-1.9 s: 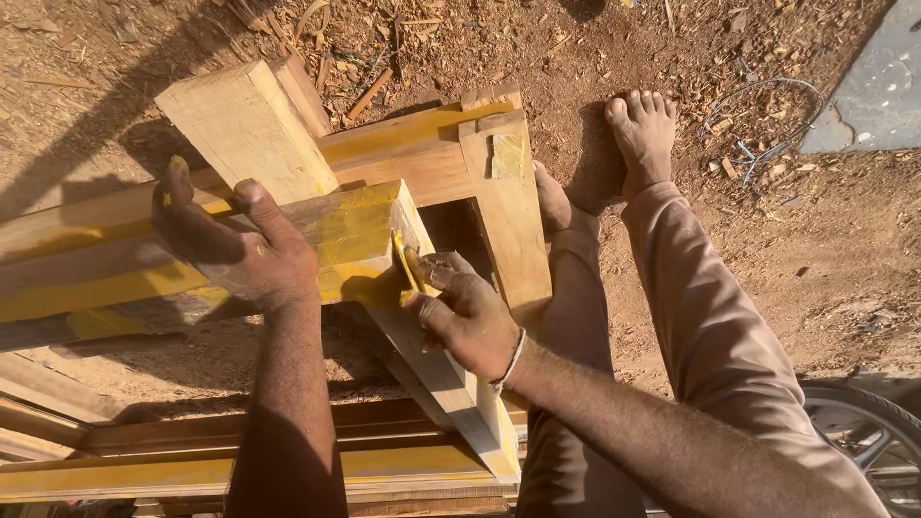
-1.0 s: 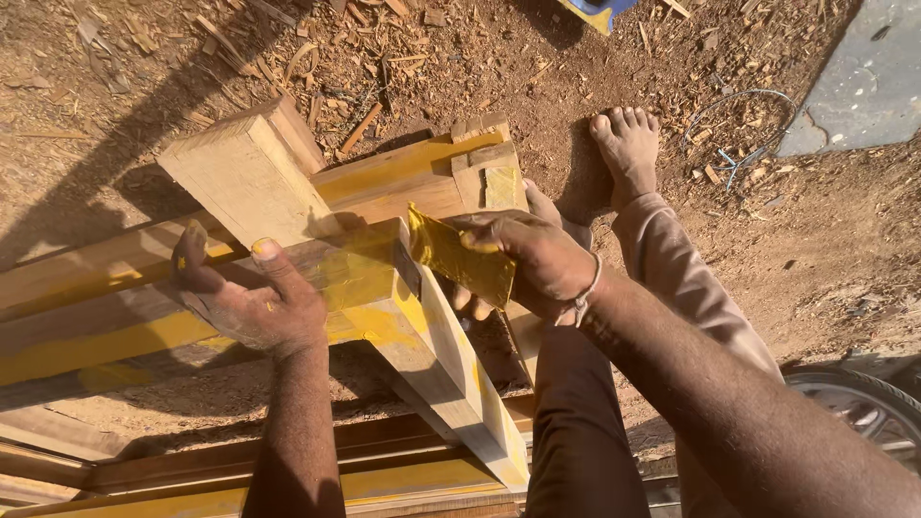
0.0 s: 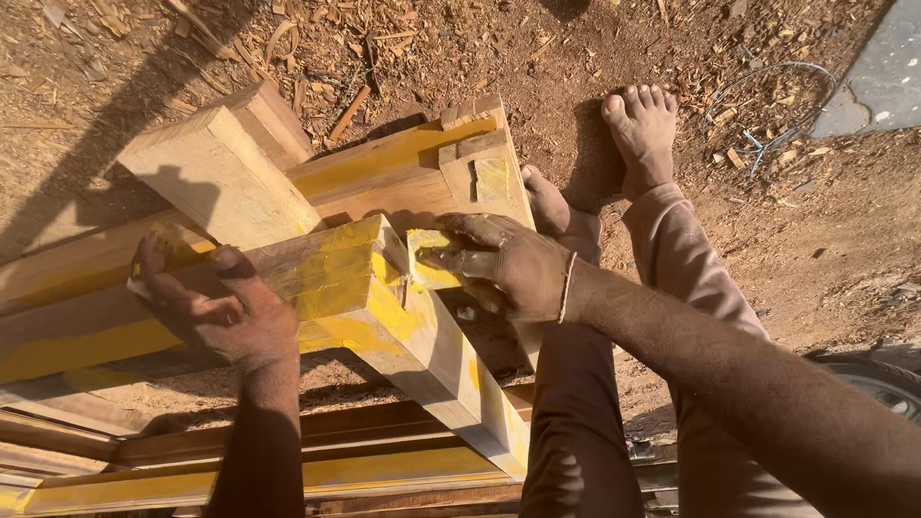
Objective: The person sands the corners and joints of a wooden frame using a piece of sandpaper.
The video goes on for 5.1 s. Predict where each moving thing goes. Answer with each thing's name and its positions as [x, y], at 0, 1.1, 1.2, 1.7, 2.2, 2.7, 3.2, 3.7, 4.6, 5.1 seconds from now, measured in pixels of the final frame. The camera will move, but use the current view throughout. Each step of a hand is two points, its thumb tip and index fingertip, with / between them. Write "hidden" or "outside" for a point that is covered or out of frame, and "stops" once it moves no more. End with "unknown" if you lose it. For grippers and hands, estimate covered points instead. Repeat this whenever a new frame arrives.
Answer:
flat yellow putty-coated scraper: [433, 259] [443, 270] [420, 268] [440, 299] [394, 271] [425, 294] [414, 284] [436, 281] [434, 271] [494, 275]
left hand: [222, 255]/[163, 233] [231, 249]/[177, 238] [246, 245]/[185, 227] [218, 244]/[154, 228] [240, 239]/[183, 227] [234, 244]/[181, 228] [238, 247]/[179, 236] [252, 234]/[195, 221] [277, 230]/[206, 212] [272, 244]/[209, 226]
right hand: [522, 143]/[552, 107] [447, 276]/[436, 259] [425, 274]/[417, 275] [455, 279]/[436, 279] [409, 296]/[405, 296] [439, 335]/[421, 274] [466, 316]/[409, 287] [453, 319]/[430, 265] [441, 275]/[435, 271] [510, 271]/[491, 263]

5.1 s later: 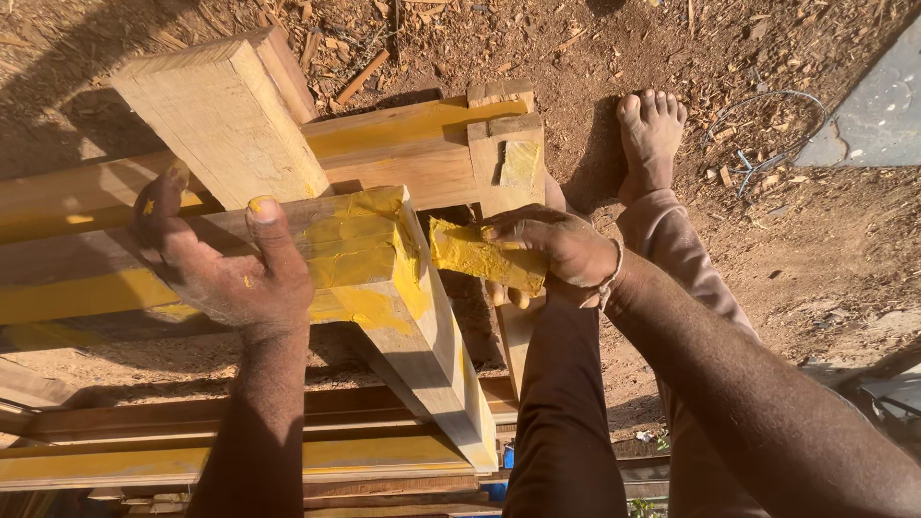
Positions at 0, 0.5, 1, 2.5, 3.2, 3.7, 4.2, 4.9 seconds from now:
flat yellow putty-coated scraper: [486, 256] [419, 312] [444, 283] [421, 293] [363, 225] [417, 213] [461, 261] [448, 265]
left hand: [262, 207]/[185, 181] [269, 203]/[204, 185] [255, 193]/[176, 177] [231, 202]/[154, 179] [204, 205]/[142, 183] [245, 237]/[170, 202] [243, 366]/[185, 329] [322, 410]/[267, 401]
right hand: [505, 253]/[483, 244] [424, 358]/[424, 302] [451, 236]/[427, 254] [447, 343]/[409, 274] [618, 25]/[651, 3] [440, 206]/[396, 199] [504, 299]/[454, 282] [481, 280]/[437, 265]

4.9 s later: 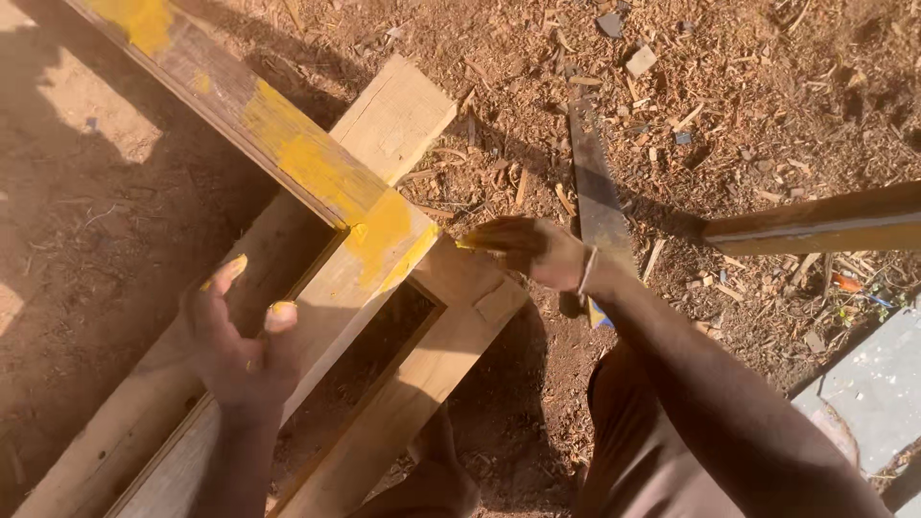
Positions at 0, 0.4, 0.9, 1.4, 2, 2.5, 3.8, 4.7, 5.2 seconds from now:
flat yellow putty-coated scraper: [475, 243] [423, 171] [426, 265] [393, 246] [383, 244] [435, 264] [435, 235] [413, 261] [396, 219]
left hand: [284, 309]/[239, 269] [240, 309]/[190, 286] [246, 289]/[188, 273] [255, 288]/[183, 282] [255, 286]/[187, 281] [261, 294]/[197, 284] [247, 298]/[194, 290] [231, 303]/[180, 294] [231, 308]/[181, 303]
right hand: [489, 266]/[464, 245] [424, 174]/[404, 175] [449, 304]/[425, 264] [408, 270]/[386, 231] [399, 270]/[371, 221] [453, 245]/[428, 256] [439, 256]/[426, 223] [428, 270]/[401, 263] [423, 168]/[380, 193]

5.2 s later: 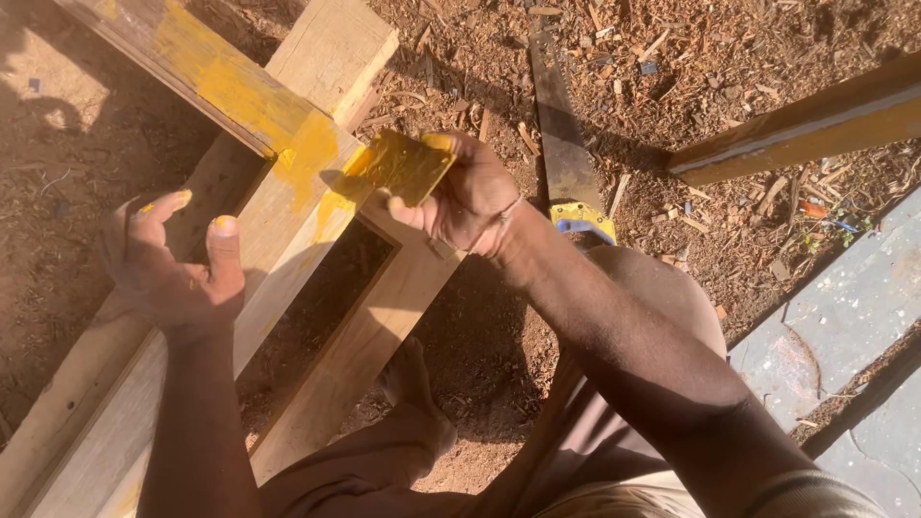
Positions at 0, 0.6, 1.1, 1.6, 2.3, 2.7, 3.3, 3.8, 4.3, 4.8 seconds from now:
flat yellow putty-coated scraper: [401, 167] [410, 135] [368, 206] [332, 264] [358, 240] [367, 191] [358, 216] [391, 200] [384, 212] [376, 199]
left hand: [229, 213]/[181, 196] [229, 217]/[195, 202] [240, 211]/[192, 193] [246, 208]/[198, 186] [228, 209]/[180, 192] [232, 210]/[177, 187] [242, 205]/[187, 188] [239, 207]/[186, 186] [242, 210]/[188, 192] [242, 204]/[189, 194]
right hand: [435, 124]/[392, 141] [410, 121]/[390, 120] [381, 239]/[369, 206] [342, 287]/[343, 244] [370, 279]/[357, 234] [358, 223]/[360, 184] [351, 251]/[358, 210] [379, 230]/[386, 192] [393, 253]/[387, 196] [410, 239]/[400, 226]

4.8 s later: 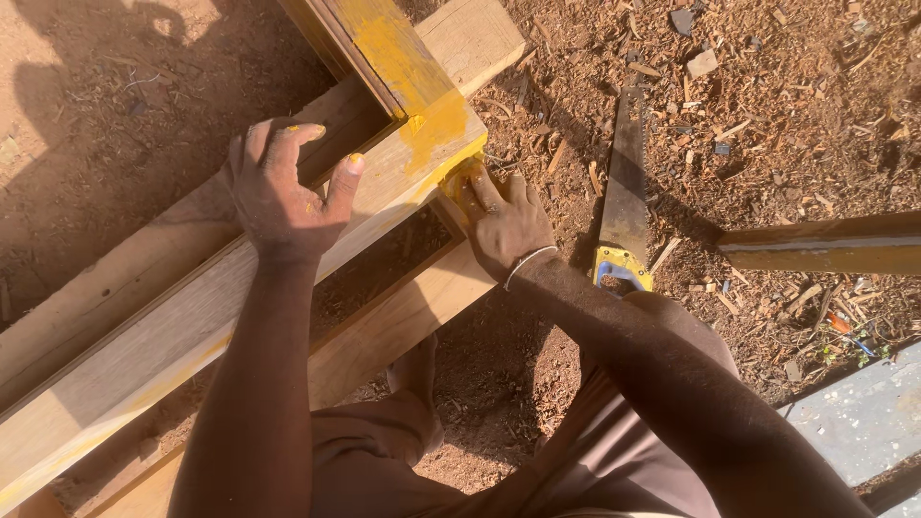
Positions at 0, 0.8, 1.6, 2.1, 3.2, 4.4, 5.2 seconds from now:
flat yellow putty-coated scraper: [460, 184] [469, 183] [501, 199] [494, 196] hidden [458, 202] [432, 217]
left hand: [360, 157]/[318, 138] [357, 160]/[315, 136] [349, 160]/[308, 138] [351, 157]/[304, 136] [304, 139]/[268, 131] [324, 147]/[292, 132] [328, 148]/[299, 137]
right hand: [483, 229]/[476, 214] [466, 209]/[466, 168] [518, 189]/[493, 188] [506, 191]/[491, 178] [442, 212]/[450, 201] [456, 216]/[471, 184] [425, 246]/[434, 228]

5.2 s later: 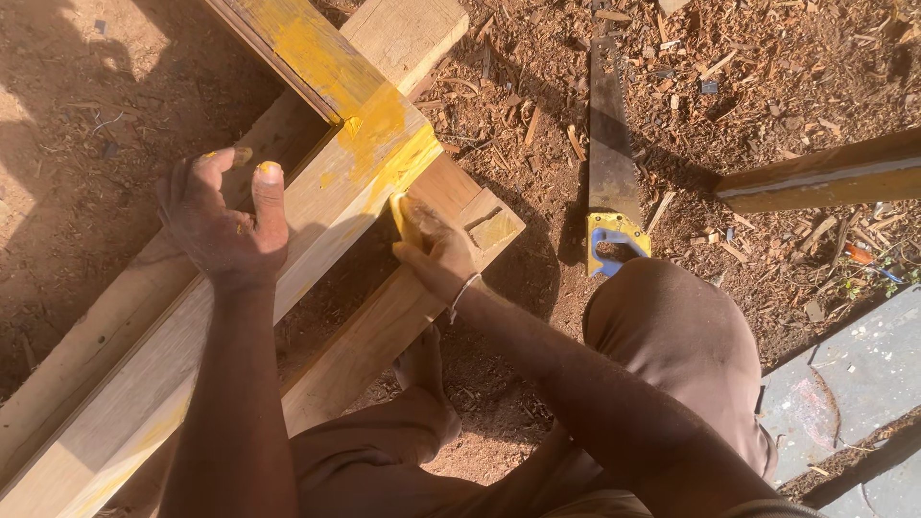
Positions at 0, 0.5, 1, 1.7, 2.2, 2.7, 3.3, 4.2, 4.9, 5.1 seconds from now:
flat yellow putty-coated scraper: [403, 220] [397, 208] [379, 268] [406, 203] [476, 269] [413, 203] [394, 248] [396, 152] [402, 192] [400, 217]
left hand: [266, 170]/[238, 163] [263, 170]/[233, 164] [259, 167]/[224, 159] [267, 167]/[229, 163] [268, 173]/[231, 168] [263, 174]/[227, 168] stops
right hand: [398, 250]/[407, 231] [377, 227]/[401, 198] [378, 292]/[372, 256] [394, 231]/[412, 224] [493, 261]/[462, 251] [408, 238]/[413, 189] [404, 301]/[400, 233] [439, 224]/[390, 166] [396, 234]/[405, 188] [403, 262]/[401, 199]

